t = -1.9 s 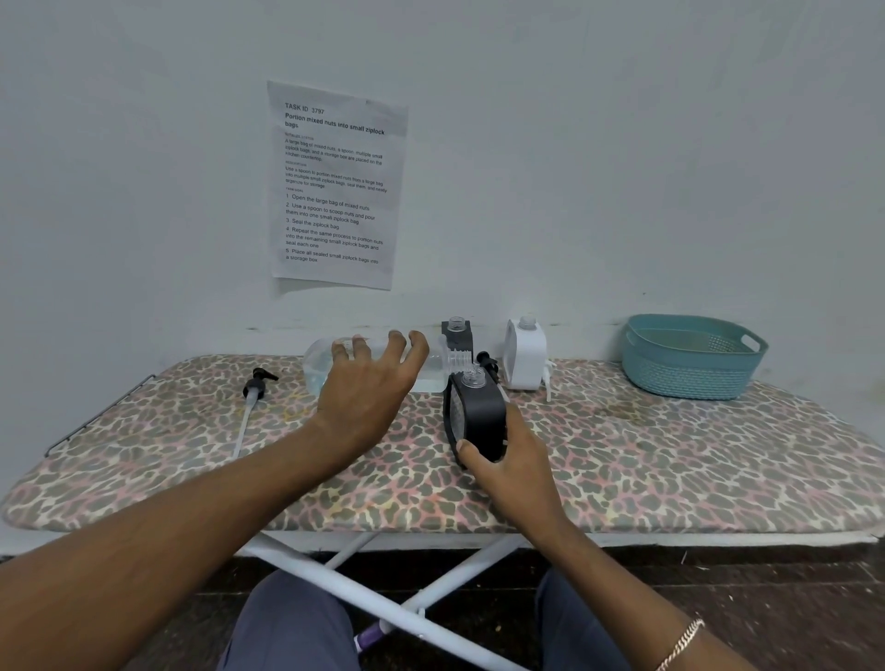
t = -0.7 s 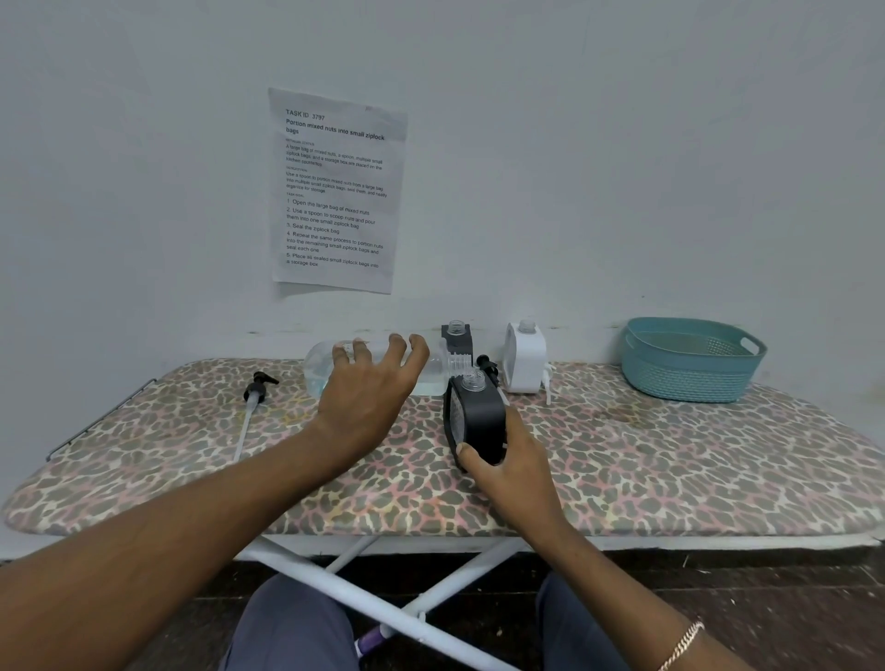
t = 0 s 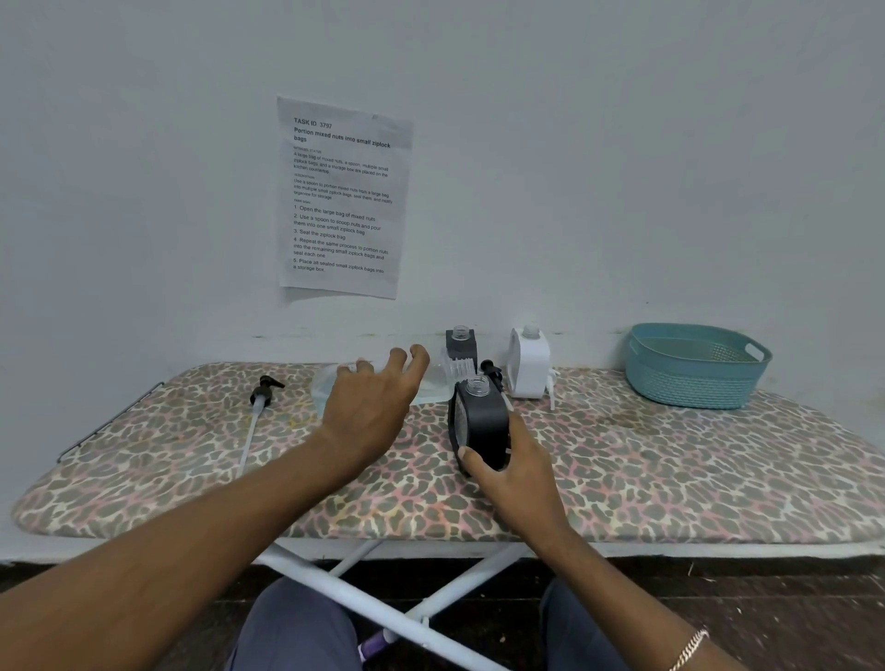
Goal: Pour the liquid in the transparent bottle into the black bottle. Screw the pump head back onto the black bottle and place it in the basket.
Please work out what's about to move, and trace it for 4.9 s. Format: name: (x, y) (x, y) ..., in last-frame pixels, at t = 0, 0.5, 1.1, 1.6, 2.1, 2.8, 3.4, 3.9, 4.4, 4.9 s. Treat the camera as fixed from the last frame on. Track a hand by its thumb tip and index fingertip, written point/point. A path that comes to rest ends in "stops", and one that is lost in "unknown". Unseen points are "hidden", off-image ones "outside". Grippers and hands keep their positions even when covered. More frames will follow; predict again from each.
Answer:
transparent plastic bottle: (387, 385) (363, 360) (325, 384) stops
black square dispenser bottle: (478, 425) (477, 423) (474, 424) (472, 427) (470, 428) (451, 420) (444, 424) stops
black pump head with short tube: hidden (424, 373) (424, 373) (424, 373) (424, 373) (424, 373) (424, 373) (419, 375) (415, 364) (432, 269)
left hand: (391, 413)/(408, 356) (388, 370)/(355, 333) (349, 385)/(306, 364) (351, 390)/(301, 371) (423, 391)/(356, 344) (467, 441)/(444, 401) (445, 437)/(429, 406) (445, 439)/(427, 423) (445, 439)/(427, 428) (443, 435)/(429, 417)
right hand: (462, 447)/(477, 415) (461, 449)/(474, 421) (453, 452)/(474, 419) (449, 453)/(475, 418) (452, 460)/(478, 425) (485, 470)/(473, 420) (401, 304)/(408, 297) (400, 354)/(413, 343) (399, 360)/(410, 359) (430, 274)/(437, 265)

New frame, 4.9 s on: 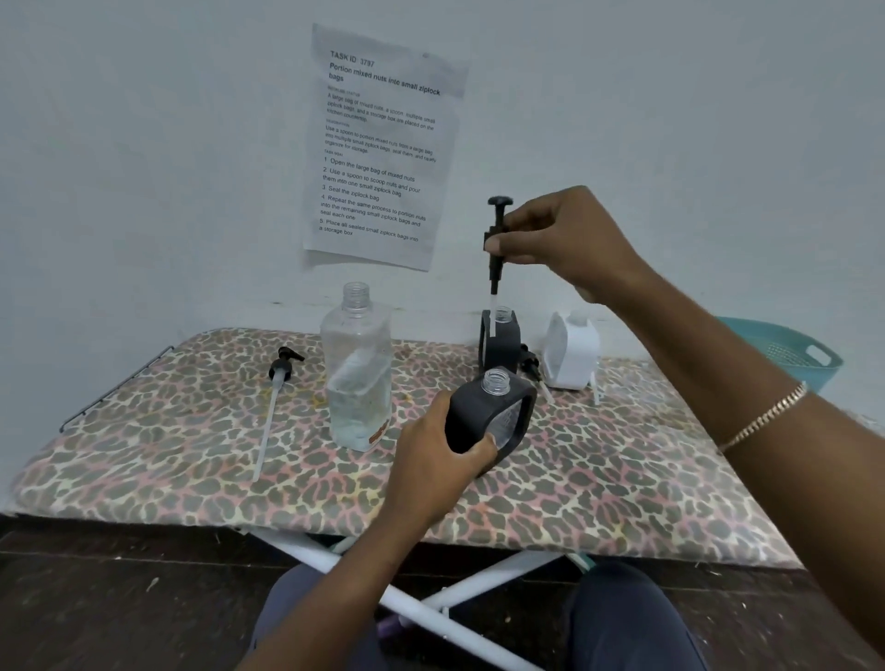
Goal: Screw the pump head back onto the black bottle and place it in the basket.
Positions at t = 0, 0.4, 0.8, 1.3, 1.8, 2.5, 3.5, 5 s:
black pump head with short tube: (496, 244) (513, 284) (508, 349) (506, 367) stops
right hand: (493, 249)/(498, 238) (506, 291)/(512, 275) (503, 359)/(508, 341) (491, 385)/(510, 377) (516, 387)/(501, 347) (505, 394)/(488, 367) (482, 384)/(481, 350) (488, 381)/(495, 351)

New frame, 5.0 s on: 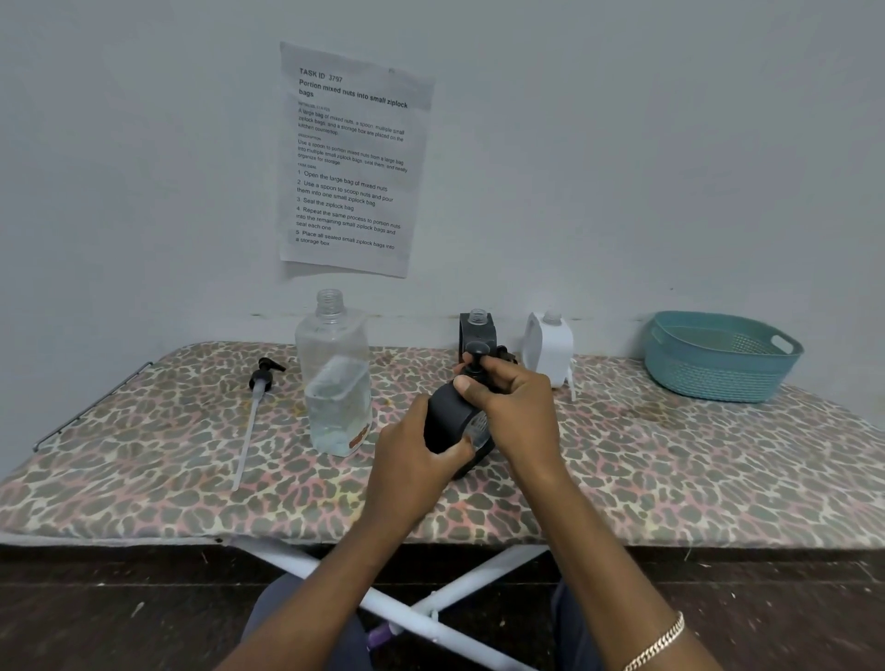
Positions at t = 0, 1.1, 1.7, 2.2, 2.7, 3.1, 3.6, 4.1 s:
black square dispenser bottle: (462, 422) (514, 400) (644, 329) (737, 254) (760, 294) (752, 331) (746, 344) (747, 344)
black pump head with short tube: (476, 367) (524, 344) (662, 265) (768, 195) (786, 252) (770, 301) (762, 316) (760, 314)
left hand: (472, 440)/(453, 416) (507, 415)/(505, 371) (622, 324)/(618, 293) (714, 245)/(693, 239) (743, 286)/(725, 293) (726, 331)/(733, 322) (717, 346)/(727, 348) (735, 339)/(730, 344)
right hand: (461, 380)/(467, 350) (538, 390)/(520, 343) (662, 307)/(678, 299) (750, 228)/(776, 230) (763, 278)/(809, 288) (747, 317)/(782, 332) (738, 332)/(775, 342) (733, 333)/(768, 346)

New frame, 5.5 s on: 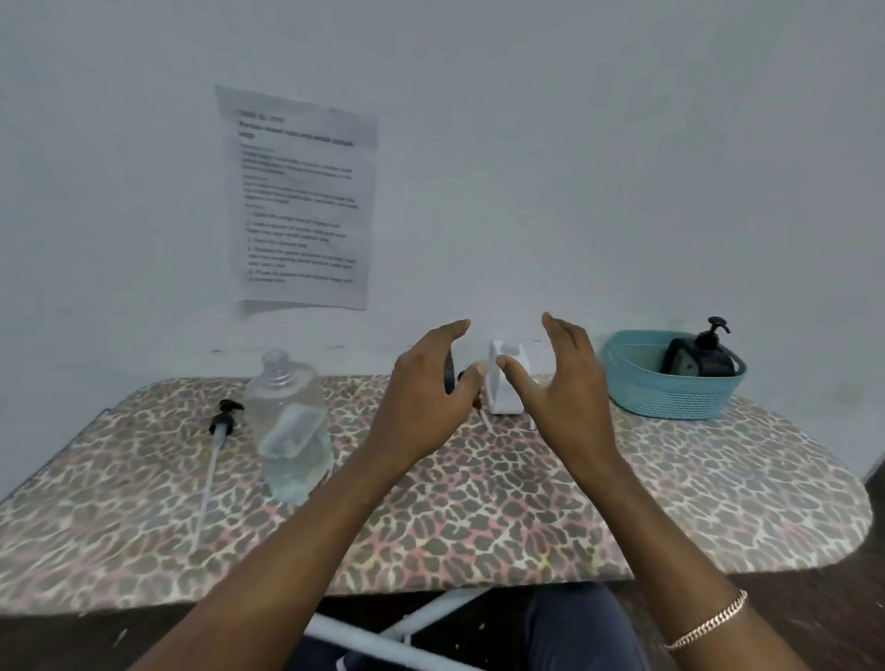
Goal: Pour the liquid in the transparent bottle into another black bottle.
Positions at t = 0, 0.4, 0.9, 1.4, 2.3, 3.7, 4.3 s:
transparent plastic bottle: (289, 429) (289, 429) (289, 429) (286, 420) (347, 424) (371, 422) (369, 416)
black square dispenser bottle: (449, 374) (449, 374) (449, 374) (436, 378) (464, 435) (470, 453) (469, 454)
left hand: (479, 361)/(466, 317) (369, 376)/(351, 331) (305, 404)/(226, 363) (321, 420)/(264, 387) (362, 440)/(334, 388) (384, 454)/(389, 380) (371, 453)/(394, 379)
right hand: (505, 354)/(546, 313) (427, 379)/(465, 335) (407, 386)/(460, 350) (413, 387)/(441, 374) (451, 456)/(469, 434) (454, 484)/(474, 436) (455, 483)/(473, 441)

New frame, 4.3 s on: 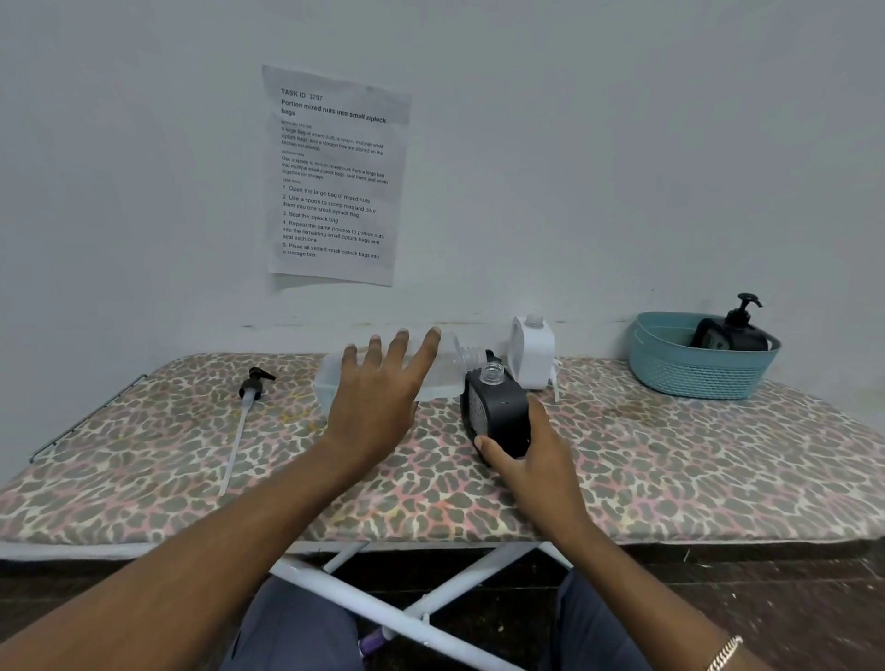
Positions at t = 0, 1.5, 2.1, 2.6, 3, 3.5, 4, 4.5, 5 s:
left hand: (397, 411)/(421, 336) (387, 394)/(428, 332) (384, 389)/(429, 331) stops

